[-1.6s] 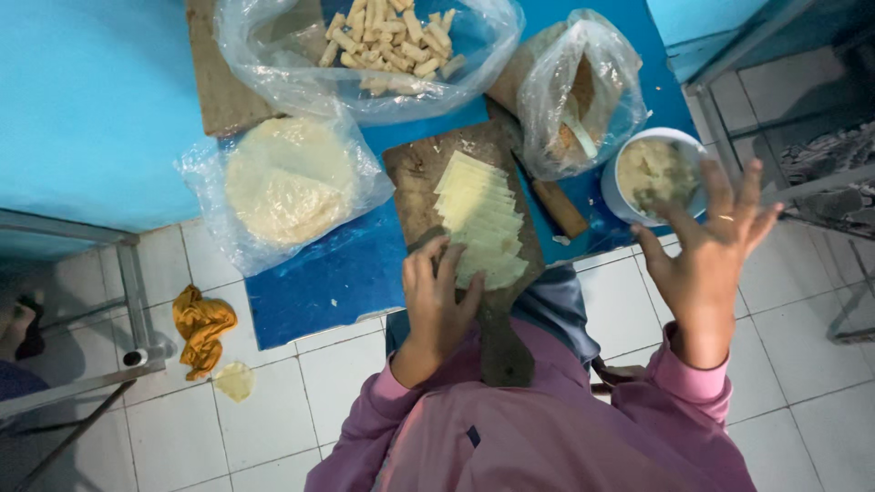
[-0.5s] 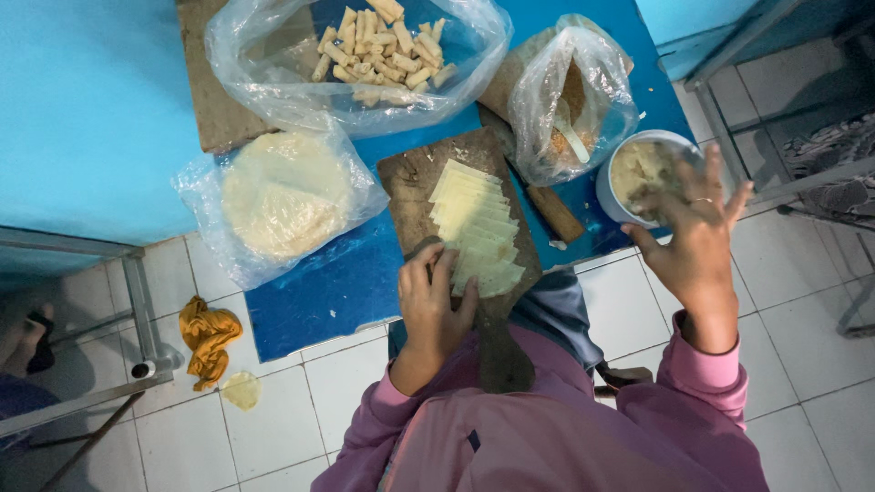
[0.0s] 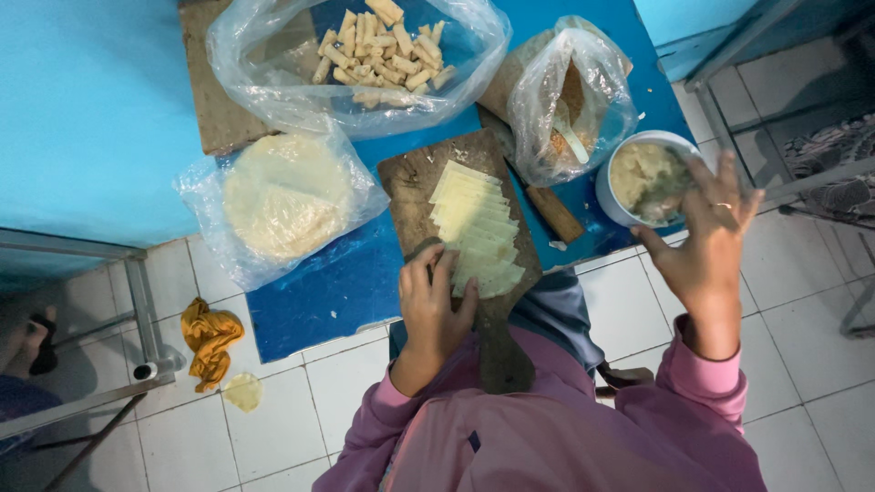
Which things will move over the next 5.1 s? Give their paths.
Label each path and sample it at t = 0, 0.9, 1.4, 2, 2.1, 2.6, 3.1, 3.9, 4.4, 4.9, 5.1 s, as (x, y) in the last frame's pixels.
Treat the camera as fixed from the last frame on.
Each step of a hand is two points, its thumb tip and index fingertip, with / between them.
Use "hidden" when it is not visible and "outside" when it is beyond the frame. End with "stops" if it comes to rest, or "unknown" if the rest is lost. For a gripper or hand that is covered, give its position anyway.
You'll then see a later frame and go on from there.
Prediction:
left hand: (473, 281)/(453, 252) (471, 281)/(452, 251) (471, 282)/(453, 253) (470, 282)/(453, 252) (470, 282)/(453, 252) (470, 281)/(452, 252) (469, 280)/(452, 252) (468, 282)/(451, 252) (476, 301)/(470, 277) stops
right hand: (635, 234)/(664, 218) (636, 239)/(641, 222) (638, 236)/(671, 219) (632, 244)/(658, 202) (638, 250)/(655, 209) (659, 238)/(668, 242) (652, 233)/(684, 232) (638, 242)/(658, 223) (496, 288)/(476, 253) (497, 277)/(497, 228) (493, 309)/(472, 257)

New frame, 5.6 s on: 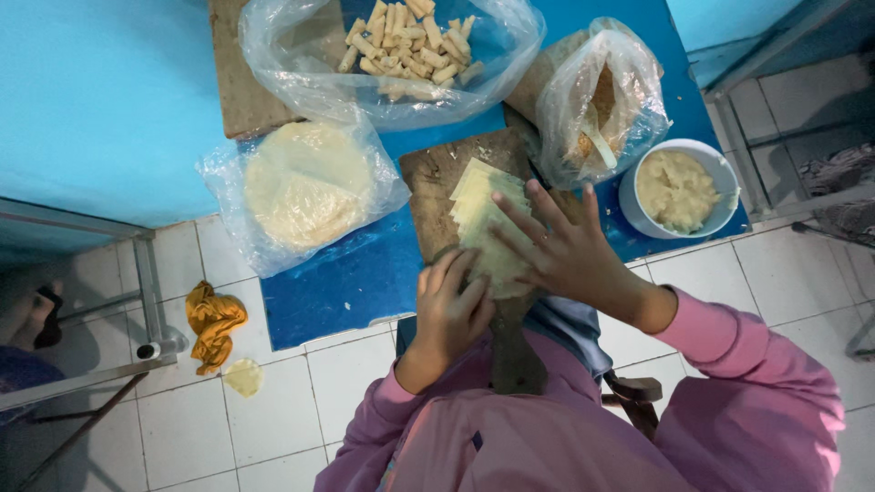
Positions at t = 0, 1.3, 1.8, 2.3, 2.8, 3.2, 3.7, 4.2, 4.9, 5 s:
left hand: (489, 292)/(484, 277) (482, 276)/(474, 231) (479, 275)/(474, 233) stops
right hand: (512, 277)/(492, 222) (506, 239)/(493, 171) (509, 239)/(479, 182) (499, 211)/(486, 146) (488, 222)/(476, 172) (524, 211)/(528, 158) (652, 244)/(661, 228) (662, 239)/(682, 244) (671, 242)/(689, 222) (679, 243)/(675, 227)

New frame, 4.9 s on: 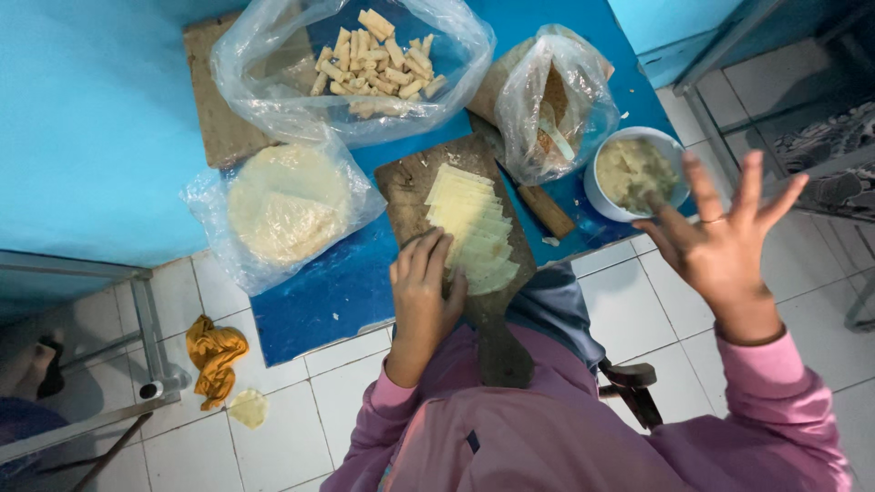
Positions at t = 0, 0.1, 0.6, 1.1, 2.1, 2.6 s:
pale green plastic spoon: (556, 137) (556, 137) (556, 137) (556, 110) (588, 114) (554, 209)
left hand: (458, 275)/(449, 237) (458, 276)/(447, 237) (460, 276)/(449, 237) (464, 297)/(454, 272) (474, 289)/(453, 263) (464, 289)/(450, 264)
right hand: (645, 227)/(658, 206) (653, 227)/(646, 212) (579, 189)/(606, 147) (569, 118)/(572, 82) (633, 110)/(644, 78) (612, 202)/(617, 171)

